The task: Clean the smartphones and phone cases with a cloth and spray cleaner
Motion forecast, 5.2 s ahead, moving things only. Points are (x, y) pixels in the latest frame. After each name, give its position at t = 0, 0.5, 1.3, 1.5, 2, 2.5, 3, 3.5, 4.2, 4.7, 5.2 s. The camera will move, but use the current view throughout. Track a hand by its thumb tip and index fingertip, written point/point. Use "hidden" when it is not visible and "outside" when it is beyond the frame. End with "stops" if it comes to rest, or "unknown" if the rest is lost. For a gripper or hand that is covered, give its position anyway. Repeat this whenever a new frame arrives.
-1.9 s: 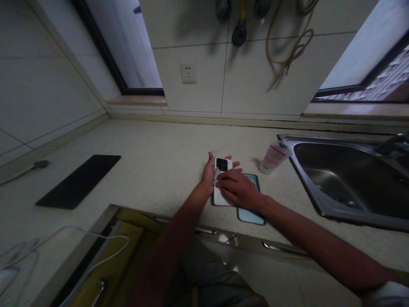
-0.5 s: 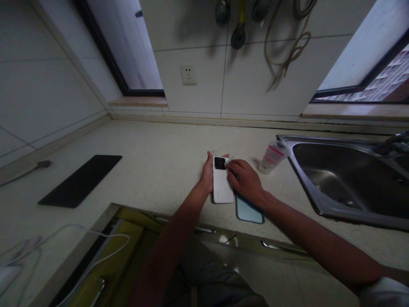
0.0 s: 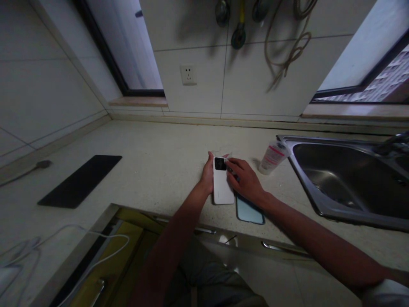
small white wipe: (226, 160) (222, 173) (215, 190) stops
right hand: (230, 173)/(223, 162) (226, 179)/(220, 176) (219, 197)/(215, 197) stops

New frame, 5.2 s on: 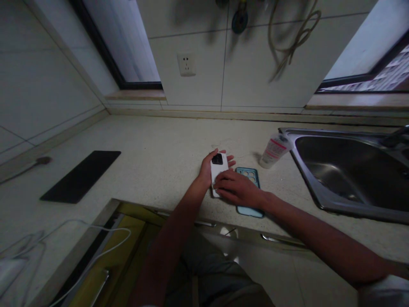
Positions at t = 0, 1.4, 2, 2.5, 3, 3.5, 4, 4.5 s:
white smartphone: (220, 176) (221, 176) (221, 175) (222, 175) (226, 178) (221, 175) (215, 171) (224, 164)
small white wipe: (215, 187) (215, 187) (215, 186) (224, 169) (228, 155) (218, 157) (212, 173) (228, 163)
left hand: (218, 150)/(225, 151) (218, 150)/(225, 152) (218, 150)/(225, 152) (221, 150)/(227, 152) (224, 150)/(233, 155) unknown
right hand: (218, 191)/(214, 191) (218, 191)/(215, 191) (219, 191)/(215, 190) (226, 175)/(222, 174) (229, 165)/(223, 156) (223, 174)/(215, 169) (215, 202)/(209, 186) (230, 172)/(227, 167)

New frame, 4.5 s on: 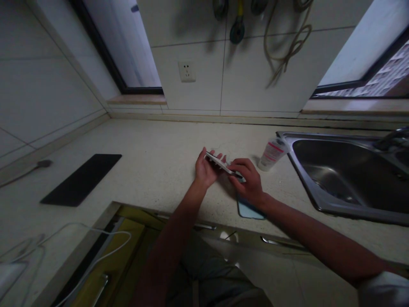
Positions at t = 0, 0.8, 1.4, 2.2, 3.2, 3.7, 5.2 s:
white smartphone: (224, 166) (218, 163) (230, 178) (223, 170) (229, 185) (226, 178) (225, 180)
small white wipe: (228, 165) (237, 162) (223, 157) (215, 182) (222, 160) (226, 173) (240, 169)
left hand: (206, 149)/(214, 152) (199, 149)/(212, 146) (212, 152)/(233, 154) (204, 151)/(226, 153) (217, 153)/(232, 161) (215, 151)/(232, 158) (224, 158)/(231, 161)
right hand: (230, 174)/(227, 170) (234, 162)/(237, 158) (229, 170)/(220, 164) (220, 193)/(214, 195) (224, 180)/(214, 171) (228, 180)/(223, 181) (238, 169)/(235, 170)

